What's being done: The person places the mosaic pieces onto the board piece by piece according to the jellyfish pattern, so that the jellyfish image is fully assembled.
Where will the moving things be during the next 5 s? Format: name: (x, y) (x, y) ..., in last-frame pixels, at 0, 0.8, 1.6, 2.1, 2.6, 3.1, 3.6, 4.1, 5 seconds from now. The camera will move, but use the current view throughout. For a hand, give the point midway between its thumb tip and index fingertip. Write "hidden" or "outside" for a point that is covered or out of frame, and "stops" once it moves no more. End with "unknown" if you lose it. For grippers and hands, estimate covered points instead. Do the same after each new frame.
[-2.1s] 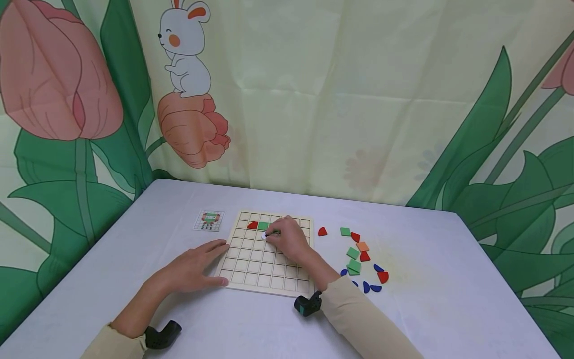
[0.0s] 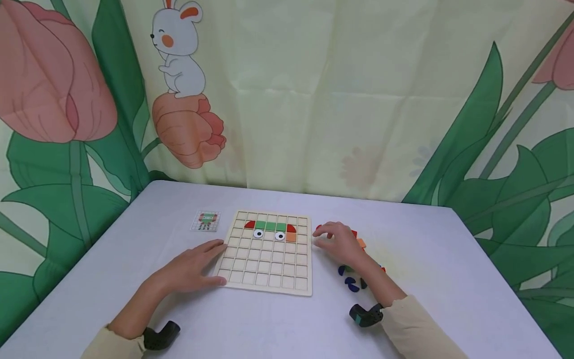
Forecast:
orange square tile: (361, 242) (360, 243) (356, 243) (340, 244) (315, 239) (298, 240) (286, 238) (283, 233) (266, 231)
right hand: (317, 241) (363, 242) (360, 247) (344, 245) (319, 242) (300, 242) (289, 241) (284, 236) (270, 233)

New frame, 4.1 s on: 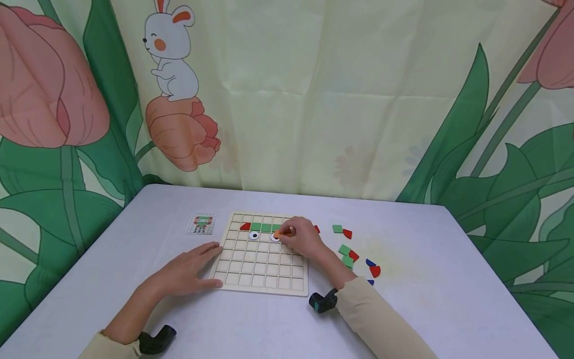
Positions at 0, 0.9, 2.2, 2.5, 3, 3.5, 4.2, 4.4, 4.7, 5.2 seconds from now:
orange square tile: (278, 234) (262, 233) (242, 235) stops
right hand: (280, 237) (265, 235) (245, 238) (247, 238) (253, 236) (276, 234) (310, 232) (315, 233) (315, 232) (337, 233)

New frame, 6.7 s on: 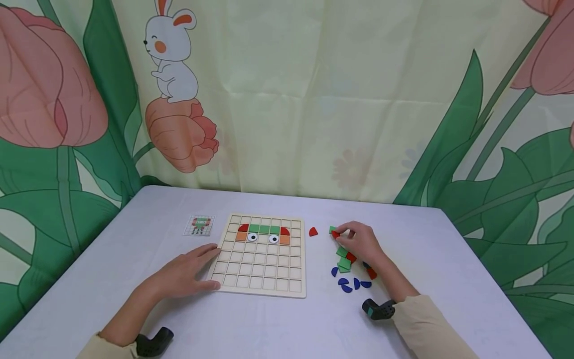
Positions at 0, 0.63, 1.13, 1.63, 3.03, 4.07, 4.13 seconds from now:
red quarter-circle tile: (335, 234) (316, 236) (298, 239) (279, 242) (239, 248) stops
right hand: (340, 236) (319, 238) (301, 242) (282, 245) (241, 251) (245, 249) (247, 248)

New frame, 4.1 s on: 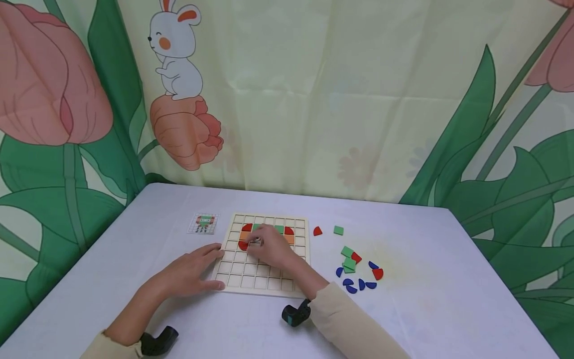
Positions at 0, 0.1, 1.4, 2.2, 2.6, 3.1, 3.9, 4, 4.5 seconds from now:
green square tile: (350, 263) (350, 263) hidden (350, 263) (347, 260) (334, 259) (309, 256) (306, 255) (296, 254)
right hand: (249, 248) (252, 247) (333, 254) (354, 265) (352, 263) (337, 261) (311, 258) (308, 257) (298, 256)

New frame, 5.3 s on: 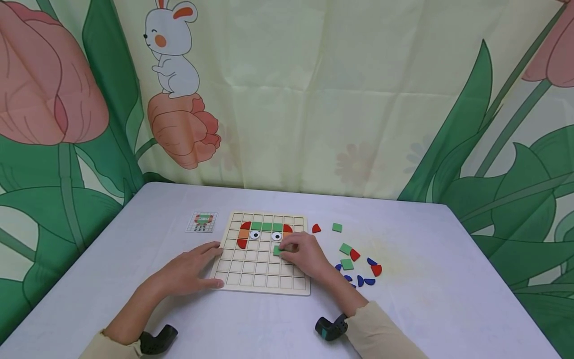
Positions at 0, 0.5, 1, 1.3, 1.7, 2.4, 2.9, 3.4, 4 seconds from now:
green square tile: (278, 250) (267, 249) (263, 248) (258, 248) (253, 245) stops
right hand: (281, 254) (270, 252) (265, 250) (262, 250) (256, 247) (254, 247) (262, 249) (292, 248) (323, 250)

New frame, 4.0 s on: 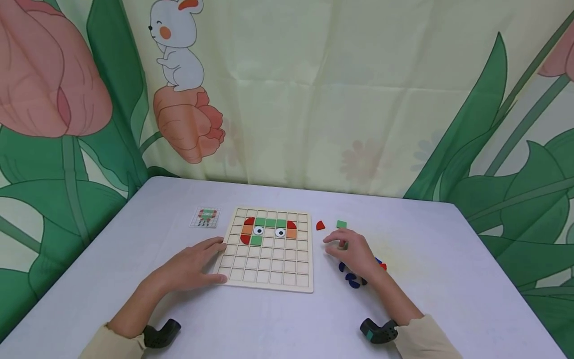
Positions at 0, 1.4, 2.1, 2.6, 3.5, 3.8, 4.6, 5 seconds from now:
green square tile: (343, 244) (342, 245) (308, 242) (287, 244) (269, 241) stops
right hand: (327, 248) (347, 248) (312, 247) (292, 248) (272, 244) (271, 244) (291, 239) (318, 239)

